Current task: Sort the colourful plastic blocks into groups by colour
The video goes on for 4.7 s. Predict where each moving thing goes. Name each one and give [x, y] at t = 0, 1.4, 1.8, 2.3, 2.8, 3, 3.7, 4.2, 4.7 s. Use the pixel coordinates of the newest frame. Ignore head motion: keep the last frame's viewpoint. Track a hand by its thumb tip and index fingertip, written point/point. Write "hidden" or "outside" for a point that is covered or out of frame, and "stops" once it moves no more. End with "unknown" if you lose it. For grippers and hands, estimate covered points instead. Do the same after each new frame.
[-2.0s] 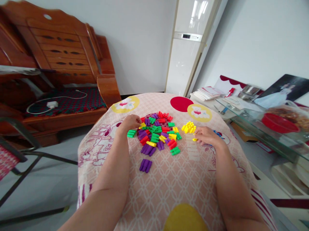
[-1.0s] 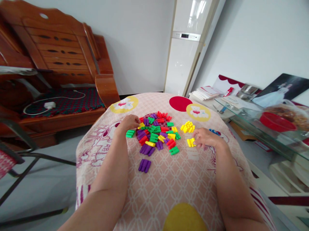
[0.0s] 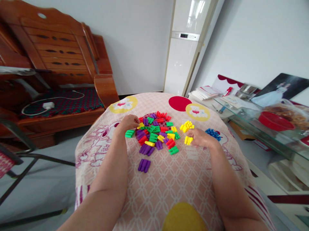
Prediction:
yellow plastic block: [188, 141] [189, 132] [191, 131] hidden hidden hidden hidden hidden hidden
yellow plastic block: [141, 126] [141, 126] [141, 126] [142, 124] [150, 124] [157, 125] [171, 121] [180, 118] [181, 126]
left hand: [137, 126]/[139, 125] [137, 126]/[139, 125] [137, 126]/[139, 125] [139, 125]/[140, 123] [149, 122]/[151, 122] [154, 122]/[158, 122] [171, 135]/[173, 135] [177, 119]/[181, 118] [182, 120]/[183, 121]
right hand: [193, 144]/[186, 137] [194, 133]/[191, 135] [196, 128]/[193, 129] [195, 138]/[193, 140] [191, 141]/[189, 144] [190, 141]/[188, 144] [188, 141]/[186, 143] stops

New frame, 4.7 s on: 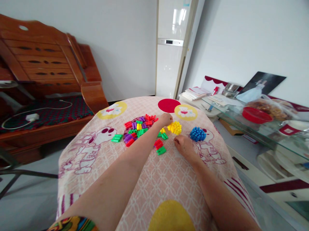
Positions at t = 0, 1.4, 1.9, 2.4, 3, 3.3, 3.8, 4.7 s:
yellow plastic block: hidden [156, 128] [174, 131] hidden hidden hidden hidden hidden
yellow plastic block: [163, 130] [163, 130] [163, 130] [163, 130] [166, 130] [171, 125] [171, 127] hidden
yellow plastic block: [135, 146] [135, 146] [135, 146] [135, 146] [135, 146] [135, 146] [135, 146] [139, 141]
left hand: [170, 121]/[172, 122] [154, 130]/[157, 128] [171, 132]/[172, 131] [162, 125]/[162, 124] [165, 127]/[166, 127] [170, 127]/[169, 125] [167, 132]/[170, 127] [141, 134]/[140, 137]

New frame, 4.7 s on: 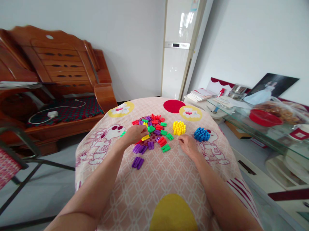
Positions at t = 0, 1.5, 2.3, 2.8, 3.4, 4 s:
yellow plastic block: [145, 137] [172, 126] hidden hidden hidden hidden
yellow plastic block: [145, 124] [145, 124] [154, 122] [173, 126] hidden hidden
red plastic block: [162, 142] [162, 142] [162, 142] [162, 142] [155, 141] [148, 141]
left hand: [147, 132]/[146, 134] [171, 121]/[171, 125] [152, 119]/[154, 118] [170, 121]/[172, 121] [170, 147]/[171, 144] [147, 143]/[151, 143]
right hand: [180, 140]/[179, 142] [180, 140]/[178, 143] [180, 140]/[179, 143] [180, 139]/[179, 143] [180, 140]/[178, 142] [181, 147]/[179, 145]

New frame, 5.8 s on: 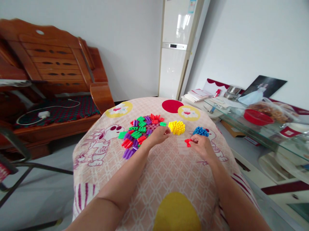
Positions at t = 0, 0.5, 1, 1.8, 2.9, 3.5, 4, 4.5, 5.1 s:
red plastic block: [188, 142] [204, 145] [202, 143] [205, 147] hidden hidden hidden hidden hidden
bunch of red plastic blocks: [156, 119] [156, 119] [160, 117] [153, 133] [186, 140] [192, 139] [202, 144] [202, 146] [203, 146]
red plastic block: hidden hidden hidden hidden [151, 135] [151, 135] [151, 135] [162, 135] [176, 136]
left hand: [169, 135]/[170, 135] [161, 128]/[162, 126] [163, 120]/[161, 117] [152, 135]/[156, 134] [188, 140]/[184, 140] [187, 146]/[189, 139] [183, 144]/[185, 138] [162, 133]/[164, 128] [178, 143]/[181, 132]
right hand: [191, 142]/[190, 143] [207, 143]/[206, 145] [201, 141]/[203, 144] [205, 141]/[206, 146] [189, 140]/[186, 140] [195, 138]/[195, 138] [207, 144]/[203, 145] [202, 140]/[202, 142] [194, 140]/[194, 142]

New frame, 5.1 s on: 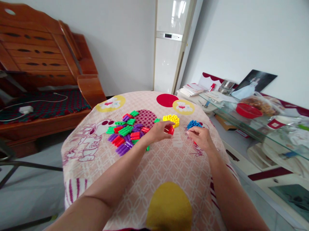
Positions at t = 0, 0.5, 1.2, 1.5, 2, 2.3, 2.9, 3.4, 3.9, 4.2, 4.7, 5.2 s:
red plastic block: [169, 130] [183, 138] [194, 140] [195, 142] hidden hidden hidden hidden hidden hidden hidden hidden
red plastic block: [156, 127] [156, 127] [156, 127] [156, 127] [158, 125] [176, 127] [186, 135] [191, 135] [191, 137] [191, 137] hidden hidden
red plastic block: [145, 130] [145, 130] [145, 130] [145, 130] [145, 130] [145, 130] [145, 130] [145, 130] [145, 130] [146, 130] [186, 135] [190, 139]
left hand: [171, 137]/[174, 126] [184, 144]/[188, 133] [196, 145]/[198, 136] [190, 141]/[193, 132] [158, 126]/[157, 124] [177, 131]/[178, 129] [186, 138]/[190, 134] [190, 139]/[194, 133] [163, 127]/[165, 122] [143, 132]/[146, 130] [186, 139]/[187, 138] [190, 145]/[192, 139]
right hand: [187, 133]/[187, 135] [204, 125]/[202, 131] [199, 130]/[198, 137] stops

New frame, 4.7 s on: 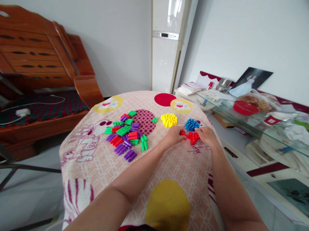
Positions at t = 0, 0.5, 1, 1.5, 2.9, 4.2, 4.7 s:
red plastic block: [133, 135] [133, 135] [133, 135] [142, 126] [201, 142] [201, 138] [198, 135]
left hand: [183, 137]/[185, 136] [188, 143]/[190, 137] [136, 130]/[138, 124] [143, 131]/[145, 128] [202, 144]/[204, 143] [200, 140]/[201, 139] [198, 138]/[197, 137]
right hand: [196, 128]/[197, 135] [196, 128]/[198, 135] [197, 128]/[198, 134] [198, 127]/[199, 133] [203, 125]/[203, 131] [202, 127]/[201, 133] [200, 133]/[200, 131]

